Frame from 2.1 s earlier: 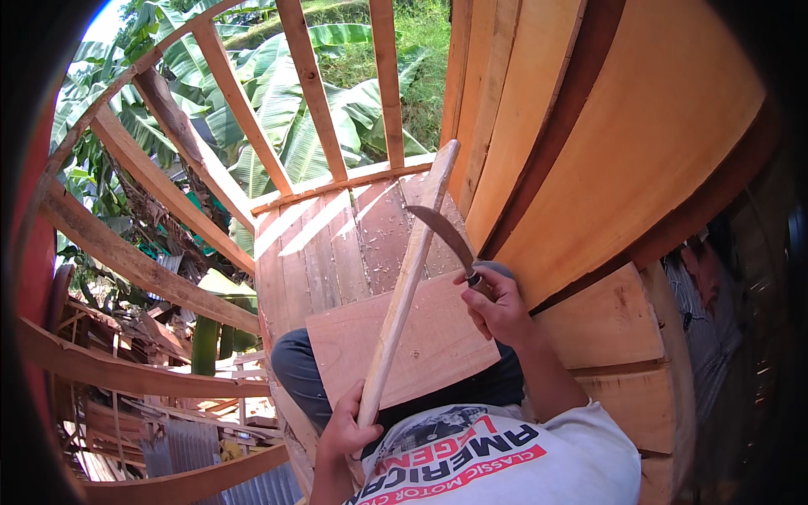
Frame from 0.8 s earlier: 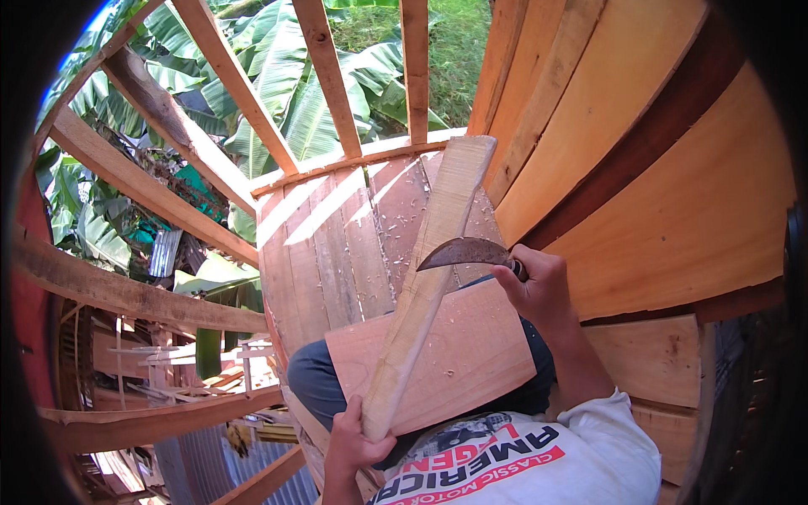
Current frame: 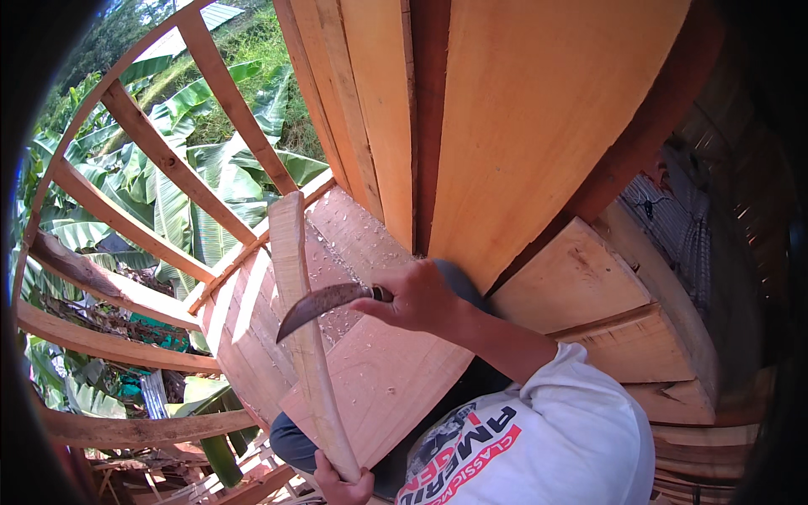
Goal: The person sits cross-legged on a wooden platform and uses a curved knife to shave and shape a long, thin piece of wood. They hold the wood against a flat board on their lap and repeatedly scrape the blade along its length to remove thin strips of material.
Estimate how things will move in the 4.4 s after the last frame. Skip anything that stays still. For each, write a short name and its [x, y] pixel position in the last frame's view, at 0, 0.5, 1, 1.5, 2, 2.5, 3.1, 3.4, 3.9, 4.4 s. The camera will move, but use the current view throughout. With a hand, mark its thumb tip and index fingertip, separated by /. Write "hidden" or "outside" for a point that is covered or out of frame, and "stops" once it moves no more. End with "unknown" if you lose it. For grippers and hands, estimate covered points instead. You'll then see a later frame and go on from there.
long pale wooden slat: [302, 335] [299, 343] [317, 336] [340, 327] [341, 322] [347, 325] [348, 323] [345, 323] [358, 327] [359, 330]
curved knife: [338, 295] [347, 360] [353, 331] [358, 278] [352, 266] [354, 262] [351, 347] [357, 358] [373, 272] [363, 261]
left hand: [359, 470]/[331, 448] [367, 473]/[327, 444] [372, 472]/[333, 443] [368, 465]/[344, 452] [361, 460]/[339, 446] [360, 460]/[339, 447] [366, 461]/[341, 445] [368, 461]/[343, 444] [369, 464]/[345, 448] [374, 465]/[351, 450]
right hand: [353, 319]/[389, 301] [365, 364]/[404, 336] [367, 341]/[403, 324] [356, 308]/[393, 294] [349, 294]/[385, 281] [353, 283]/[387, 279] [351, 337]/[380, 315] [360, 345]/[384, 323] [369, 300]/[392, 293] [373, 278]/[394, 271]

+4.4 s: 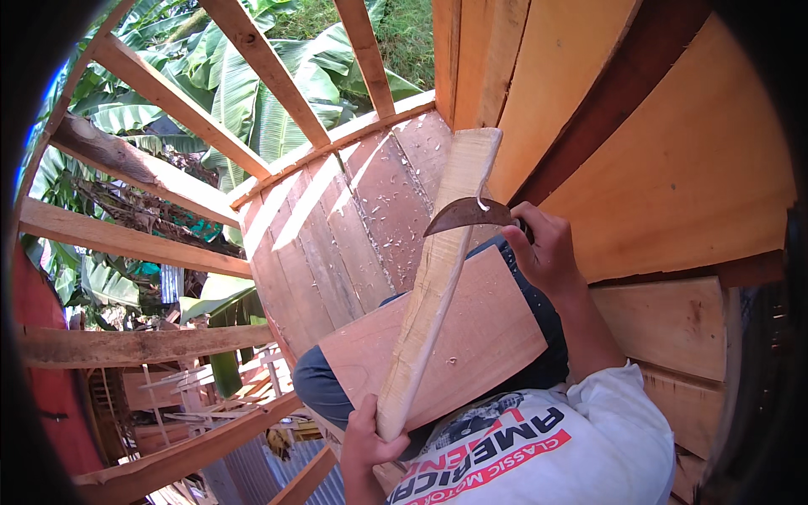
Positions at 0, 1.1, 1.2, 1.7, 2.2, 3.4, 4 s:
curved knife: [484, 212] [497, 223] [502, 223] [484, 227] [493, 216] [521, 194] [488, 215]
right hand: [493, 237]/[514, 236] [506, 238]/[518, 236] [500, 249]/[512, 247] [505, 271]/[504, 280] [491, 245]/[506, 252] [511, 235]/[516, 244] [501, 254]/[498, 278]

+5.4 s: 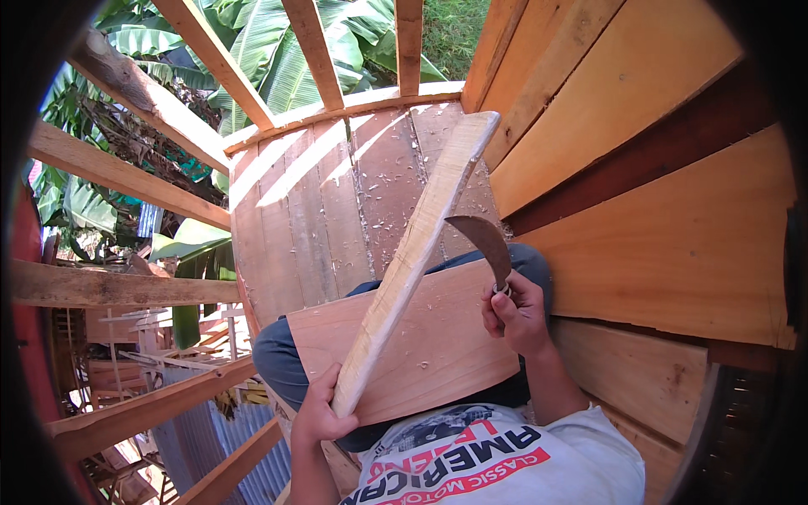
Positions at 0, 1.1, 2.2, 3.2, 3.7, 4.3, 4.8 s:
long pale wooden slat: [412, 258] [413, 240] [423, 229] [448, 253] [427, 256] [444, 266] [438, 275]
curved knife: [492, 247] [499, 257] [446, 316] [476, 293] [449, 341] [444, 360] [445, 332]
left hand: [357, 416]/[353, 377] [391, 393]/[367, 370] [422, 394]/[395, 359] [434, 424]/[420, 376] [424, 429]/[413, 380] [427, 438]/[423, 388] [417, 440]/[421, 386]
right hand: [492, 293]/[486, 298] [483, 305]/[483, 313] [441, 332]/[481, 311] [465, 308]/[497, 301] [443, 355]/[485, 331] [444, 366]/[481, 345] [443, 343]/[486, 321]

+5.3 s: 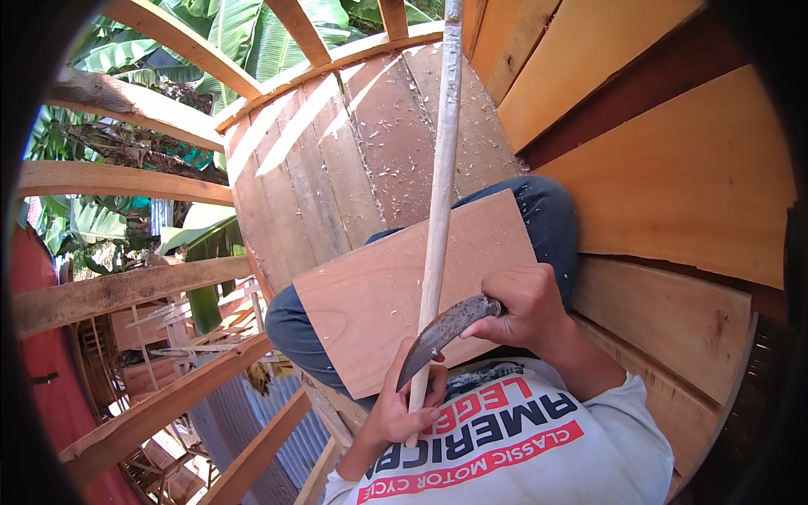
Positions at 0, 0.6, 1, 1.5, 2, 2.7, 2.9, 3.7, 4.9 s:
long pale wooden slat: [439, 215] [446, 213] [467, 211] [458, 204] [479, 220] [456, 229] [497, 251] [459, 238] [415, 237]
curved knife: [453, 321] [481, 280] [520, 206] [483, 284] [526, 216] [496, 257] [557, 187] [522, 224] [479, 237]
left hand: [441, 410]/[436, 354] [442, 402]/[421, 353] [444, 393]/[417, 351] [441, 372]/[410, 332] [449, 391]/[419, 352] [450, 397]/[421, 356] [457, 408]/[433, 367] [448, 399]/[420, 355] [441, 378]/[400, 327]
right hand: [459, 330]/[503, 298] [474, 297]/[513, 275] [507, 238]/[544, 237] [483, 297]/[530, 272] [516, 236]/[560, 235] [503, 251]/[546, 246] [534, 217]/[571, 226] [516, 244]/[554, 243] [470, 242]/[498, 228]

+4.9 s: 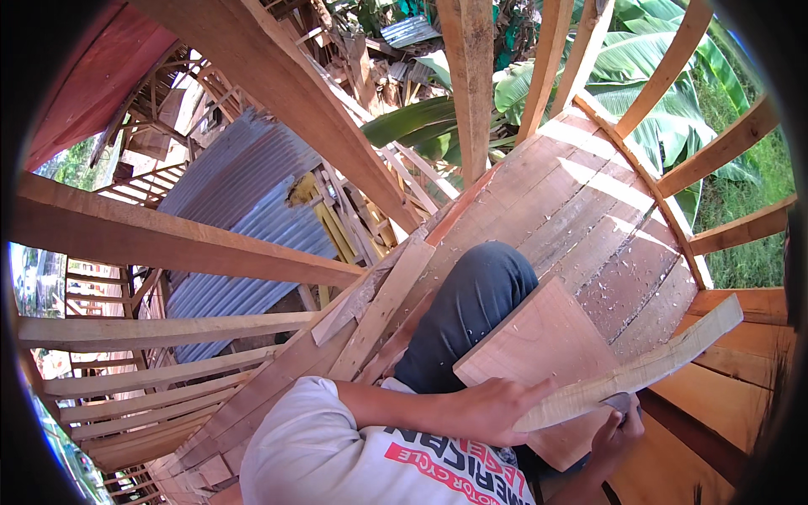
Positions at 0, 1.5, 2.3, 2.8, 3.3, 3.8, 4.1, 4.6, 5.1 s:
long pale wooden slat: [635, 376] [643, 373] [646, 336] [648, 335] [654, 342] [620, 348] [619, 361] [630, 363] [690, 353]
curved knife: [620, 404] [636, 405] [620, 405] [598, 418] [577, 436] [595, 443] [608, 435] [616, 430] [629, 422]
left hand: [523, 436]/[550, 384] [514, 428]/[542, 390] [520, 408]/[549, 370] [534, 410]/[561, 372] [509, 425]/[546, 391] [459, 398]/[504, 357] [469, 422]/[508, 371] [477, 423]/[522, 381] [521, 440]/[563, 390]
right hand: [625, 404]/[621, 410] [619, 424]/[612, 428] [615, 417]/[609, 418] [582, 440]/[575, 439] [569, 457]/[568, 446] [604, 458]/[604, 458] [603, 448]/[601, 454] [621, 441]/[614, 441] [616, 438]/[606, 431]

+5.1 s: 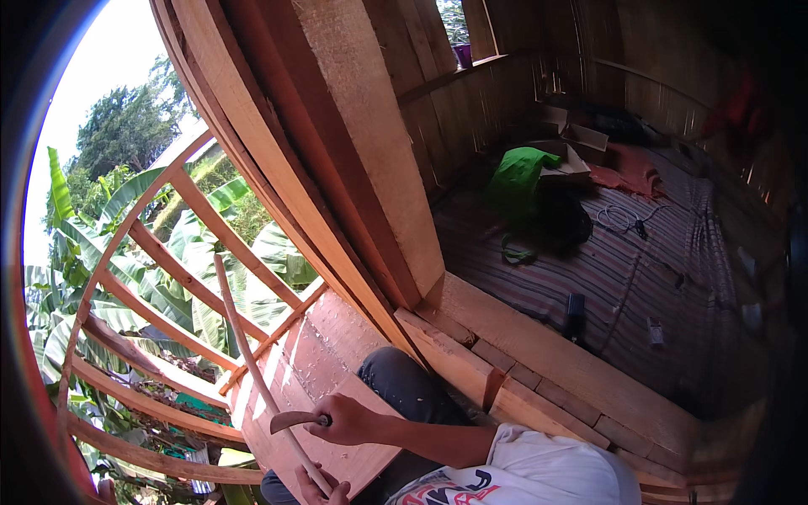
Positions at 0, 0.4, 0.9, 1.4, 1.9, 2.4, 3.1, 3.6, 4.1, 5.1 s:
long pale wooden slat: [259, 381] [258, 389] [267, 374] [279, 406] [304, 416] [283, 408] [289, 406] [290, 406] [315, 408] [310, 406]
curved knife: [298, 418] [362, 365] [301, 429] [306, 430] [310, 387] [304, 429] [438, 328] [536, 345] [318, 380] [324, 403]
left hand: [346, 484]/[308, 460] [341, 485]/[312, 470] [347, 492]/[314, 477] outside outside outside/[331, 496] outside/[331, 494] outside/[337, 494] outside/[351, 499] outside/[354, 499]
right hand: [308, 425]/[324, 424] [314, 406]/[345, 424] [318, 425]/[331, 421] [321, 412]/[331, 409] [320, 406]/[328, 405] [318, 424]/[322, 419] [385, 407]/[416, 427] [556, 419]/[534, 434] [335, 388]/[344, 385] [330, 413]/[342, 410]

